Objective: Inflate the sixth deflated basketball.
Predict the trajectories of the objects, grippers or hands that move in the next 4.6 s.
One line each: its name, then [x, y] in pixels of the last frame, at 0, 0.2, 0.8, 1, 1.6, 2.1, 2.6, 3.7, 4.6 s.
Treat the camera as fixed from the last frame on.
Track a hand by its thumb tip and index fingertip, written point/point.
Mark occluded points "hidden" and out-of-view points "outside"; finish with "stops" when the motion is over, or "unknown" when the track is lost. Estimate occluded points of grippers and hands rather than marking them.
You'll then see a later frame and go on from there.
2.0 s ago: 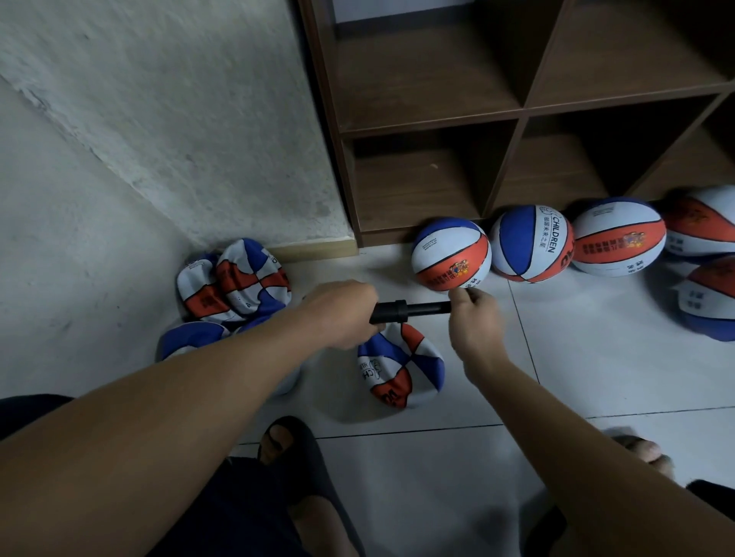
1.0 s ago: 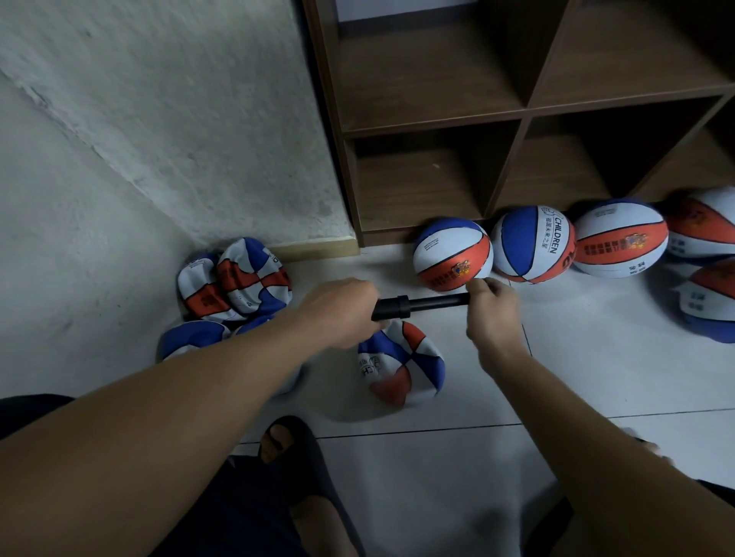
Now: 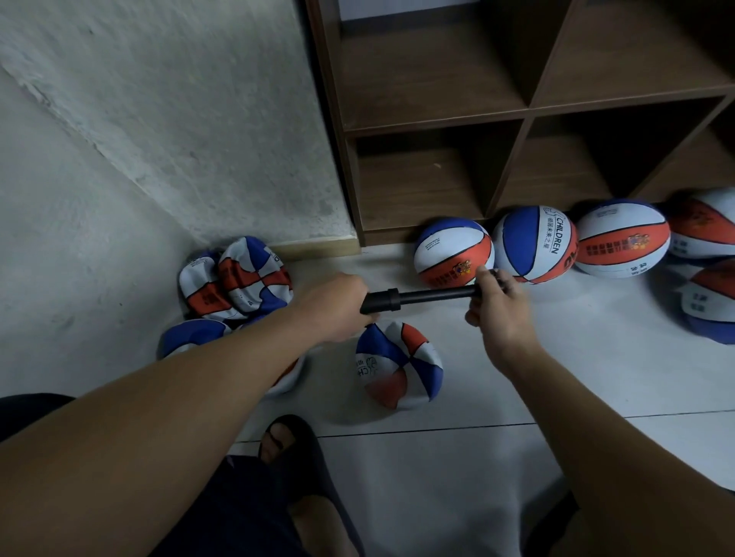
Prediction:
left hand: [375, 312]/[356, 316] [373, 318]/[353, 322] [383, 323]/[366, 324] [365, 309]/[349, 314] [382, 325]/[371, 325] [374, 312]/[350, 318] [387, 319]/[370, 321] [379, 318]/[366, 324] [372, 316]/[358, 321]
right hand: [481, 269]/[481, 287] [447, 294]/[439, 303] [421, 290]/[417, 307] [473, 273]/[468, 286] [416, 292]/[412, 313] [475, 266]/[471, 278] [425, 286]/[420, 302] [429, 287]/[423, 305] [455, 279]/[445, 296]

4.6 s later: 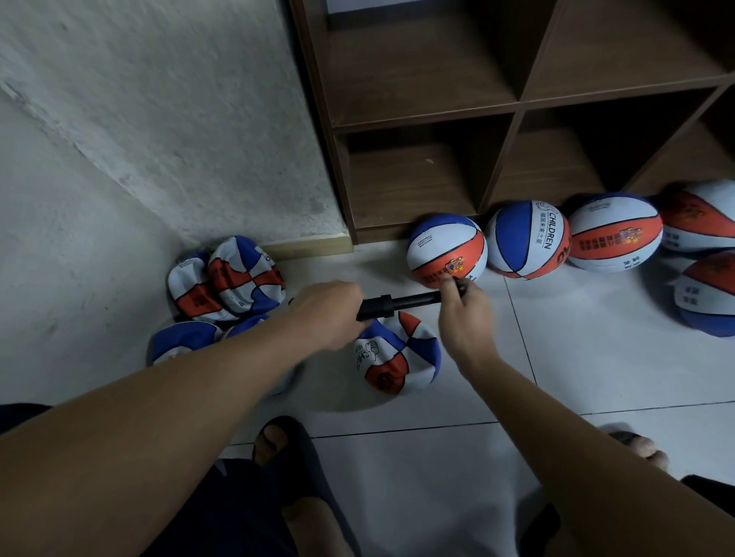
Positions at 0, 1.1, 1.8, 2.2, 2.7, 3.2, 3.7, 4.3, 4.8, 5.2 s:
black hand pump: [377, 307] [381, 309] [370, 301] [372, 312] [367, 309] [365, 312] [370, 316] [367, 307] [371, 308] [361, 304]
right hand: [447, 276]/[438, 294] [445, 289]/[436, 301] [460, 276]/[456, 284] [435, 278]/[424, 304] [403, 290]/[400, 308] [437, 288]/[436, 307] [404, 297]/[405, 312] [435, 282]/[430, 299] [415, 284]/[410, 300] [445, 277]/[435, 289]

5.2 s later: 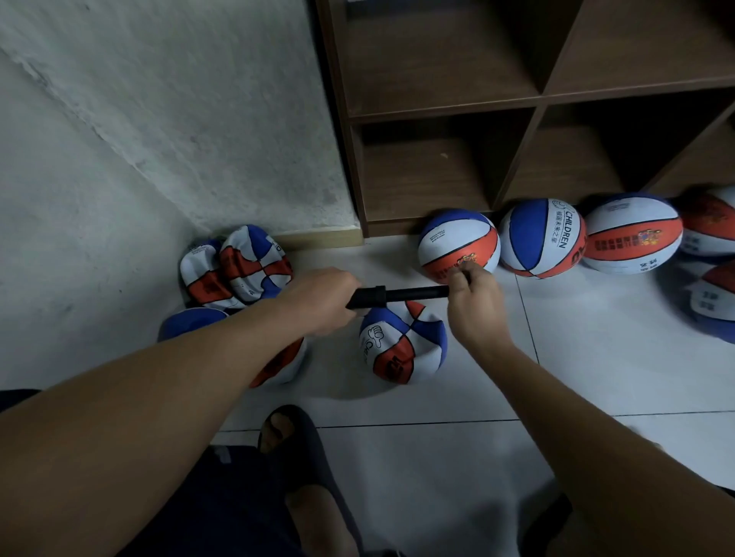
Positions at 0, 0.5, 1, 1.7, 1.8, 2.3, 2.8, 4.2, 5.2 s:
black hand pump: [372, 296] [381, 312] [375, 300] [381, 320] [374, 312] [385, 313] [385, 311] [384, 305] [389, 299]
left hand: [362, 307]/[352, 311] [381, 320]/[369, 318] [363, 312]/[349, 315] [380, 332]/[368, 328] [368, 322]/[358, 322] [381, 323]/[366, 323] [383, 320]/[369, 321] [366, 313]/[350, 320] [374, 304]/[358, 316]
right hand: [457, 273]/[447, 284] [418, 292]/[412, 310] [469, 279]/[461, 292] [422, 304]/[418, 325] [443, 300]/[439, 320] [445, 300]/[439, 317] [440, 296]/[435, 314] [484, 286]/[480, 305] [476, 281]/[472, 297]

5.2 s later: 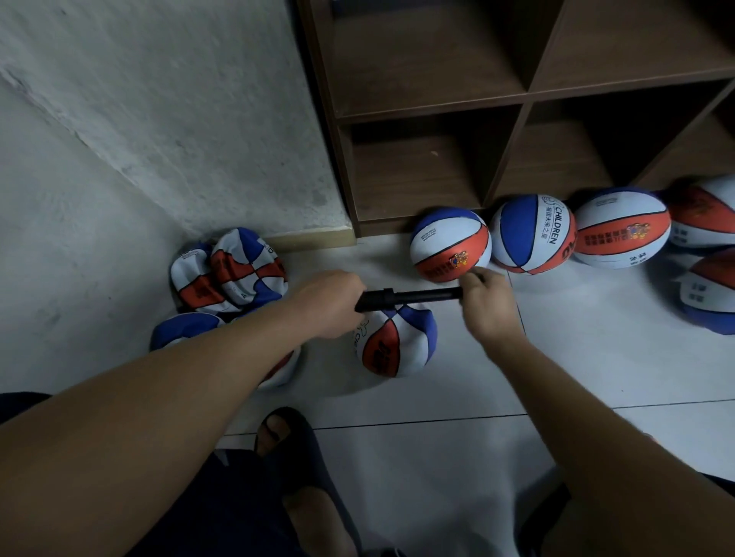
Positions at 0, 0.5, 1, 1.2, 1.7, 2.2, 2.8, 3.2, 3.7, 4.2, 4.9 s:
black hand pump: [381, 300] [381, 313] [383, 316] [379, 307] [381, 318] [381, 312] [383, 317] [383, 315] [384, 311] [384, 316] [384, 304]
left hand: [367, 305]/[350, 317] [372, 321]/[358, 324] [376, 326]/[367, 328] [369, 318]/[348, 325] [377, 327]/[365, 327] [375, 320]/[361, 321] [378, 325]/[366, 324] [379, 326]/[365, 323] [381, 322]/[362, 321] [388, 328]/[377, 327] [386, 314]/[367, 318]
right hand: [467, 280]/[464, 295] [437, 297]/[434, 312] [424, 298]/[423, 317] [470, 287]/[467, 302] [428, 302]/[426, 317] [442, 292]/[443, 309] [423, 300]/[422, 317] [428, 297]/[431, 314] [451, 291]/[447, 306] [421, 293]/[417, 311] [436, 277]/[429, 288]

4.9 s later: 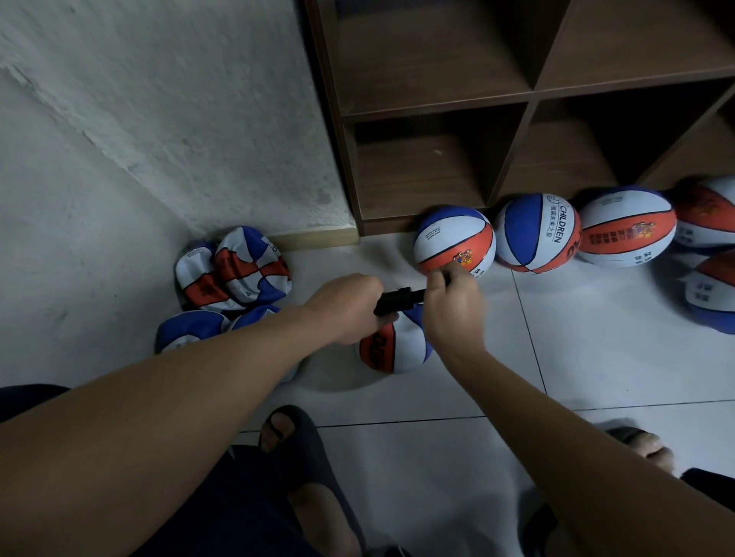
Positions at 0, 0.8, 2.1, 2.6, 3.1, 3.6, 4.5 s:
black hand pump: [388, 302] [391, 301] [389, 309] [389, 313] [392, 312] [388, 319] [394, 306]
left hand: [390, 312]/[372, 316] [385, 315]/[369, 319] [388, 321]/[375, 321] [386, 323]/[375, 325] [383, 322]/[373, 323] [376, 326]/[374, 326] [387, 313]/[378, 316]
right hand: [440, 275]/[434, 287] [470, 274]/[465, 288] [434, 287]/[431, 303] [437, 295]/[436, 313] [457, 292]/[454, 309] [426, 302]/[424, 322] [431, 284]/[427, 301]

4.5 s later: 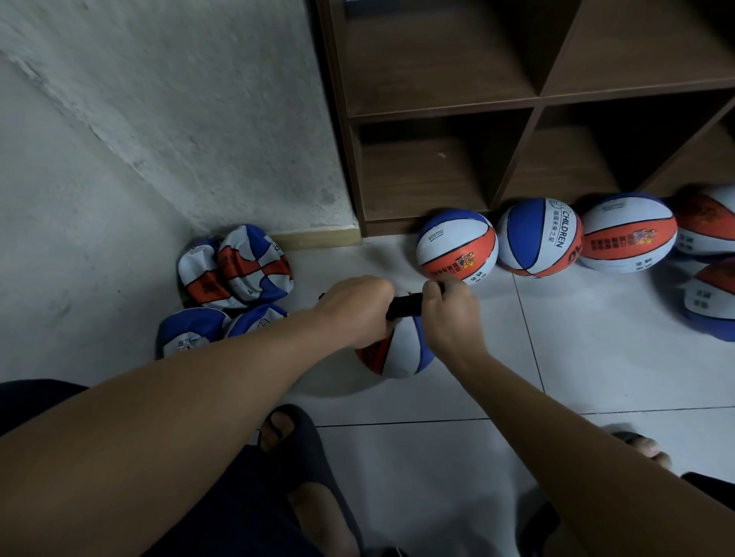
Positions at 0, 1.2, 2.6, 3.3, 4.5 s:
right hand: [435, 286]/[430, 302] [432, 286]/[429, 301] [448, 293]/[448, 309] [427, 297]/[422, 316] [432, 301]/[427, 318]

